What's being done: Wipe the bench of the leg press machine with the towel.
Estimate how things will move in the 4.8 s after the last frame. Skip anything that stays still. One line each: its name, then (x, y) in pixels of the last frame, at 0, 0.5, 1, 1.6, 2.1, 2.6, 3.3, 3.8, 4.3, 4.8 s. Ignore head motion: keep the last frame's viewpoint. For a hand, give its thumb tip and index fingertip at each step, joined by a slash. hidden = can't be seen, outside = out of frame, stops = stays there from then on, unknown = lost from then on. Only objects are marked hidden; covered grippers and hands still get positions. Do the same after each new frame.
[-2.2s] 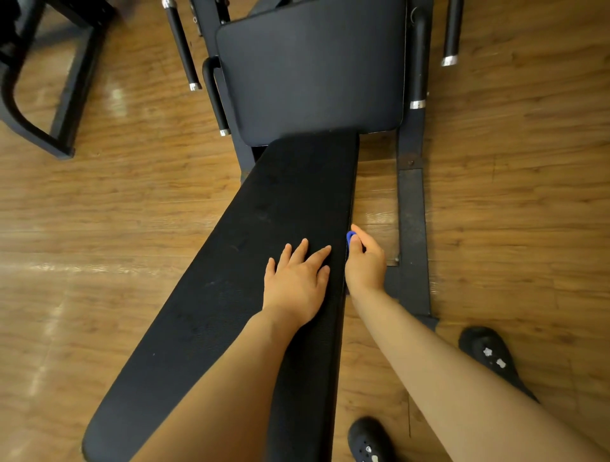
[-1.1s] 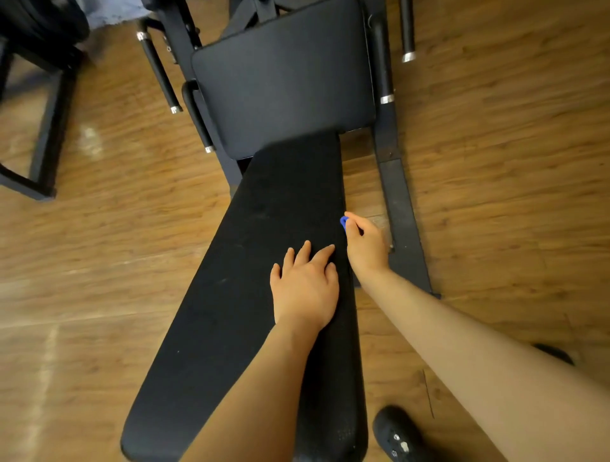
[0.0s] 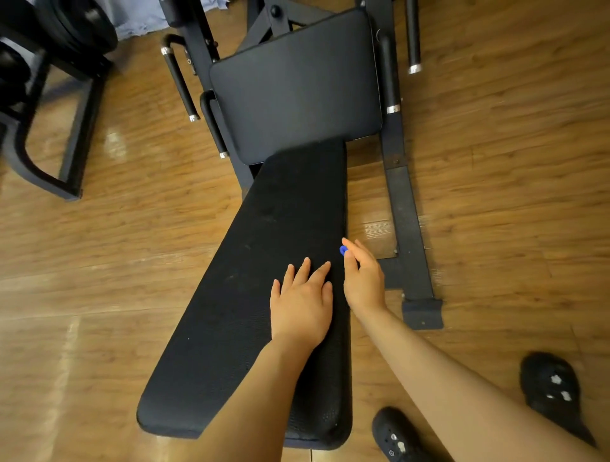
small blue towel: (343, 251) (343, 280) (348, 261) (352, 312) (346, 271) (346, 301) (342, 295) (346, 351) (345, 303) (351, 379)
left hand: (326, 278)/(325, 254) (328, 283)/(325, 260) (328, 284)/(327, 261) (331, 307)/(332, 280) (324, 306)/(330, 280) (327, 306)/(331, 279) (318, 334)/(319, 302) (318, 340)/(320, 307) stops
right hand: (351, 250)/(343, 237) (348, 286)/(343, 267) (351, 265)/(348, 253) (355, 319)/(351, 301) (351, 272)/(346, 262) (351, 307)/(345, 290) (349, 294)/(343, 280) (349, 358)/(342, 336) (350, 304)/(346, 289) (353, 390)/(349, 365)

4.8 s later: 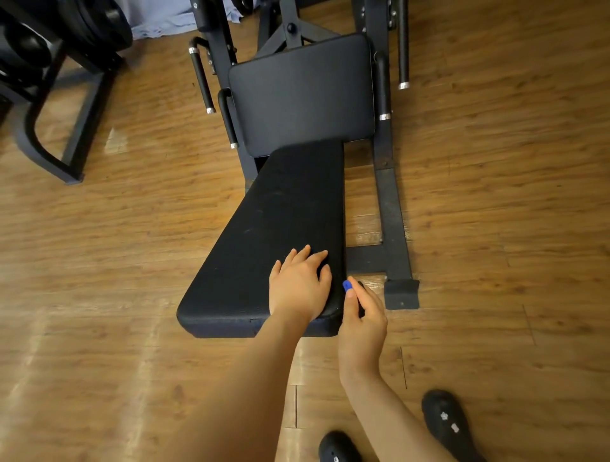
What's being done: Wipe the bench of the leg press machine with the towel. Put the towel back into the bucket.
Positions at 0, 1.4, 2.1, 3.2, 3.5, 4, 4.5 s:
small blue towel: (348, 286) outside hidden hidden hidden hidden hidden
right hand: (349, 293)/(347, 276) outside unknown

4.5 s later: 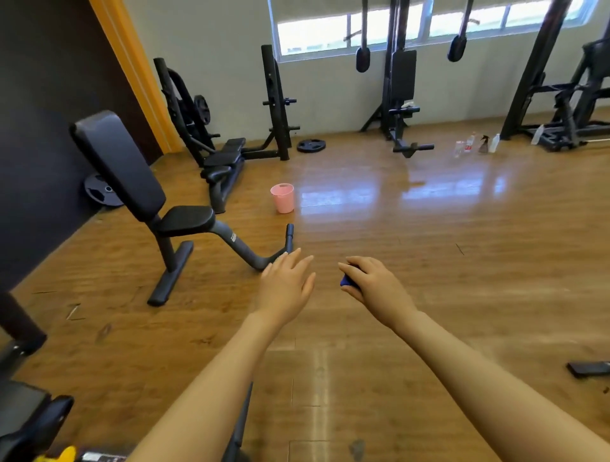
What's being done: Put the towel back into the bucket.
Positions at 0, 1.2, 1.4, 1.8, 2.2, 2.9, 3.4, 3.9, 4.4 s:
small blue towel: (347, 281) (353, 135) (345, 127) (328, 111) (309, 106) (282, 108) (277, 120) (279, 143) (282, 180)
left hand: (311, 275)/(309, 256) (332, 134)/(329, 131) (331, 125)/(326, 126) (318, 113)/(314, 109) (300, 107)/(296, 106) (276, 111)/(270, 112) (272, 122)/(266, 124) (274, 141)/(269, 143) (281, 173)/(277, 179)
right hand: (347, 291)/(345, 267) (354, 140)/(351, 130) (346, 132)/(343, 123) (330, 115)/(326, 109) (310, 107)/(305, 103) (285, 111)/(280, 107) (279, 121)/(275, 120) (282, 145)/(278, 142) (285, 181)/(281, 179)

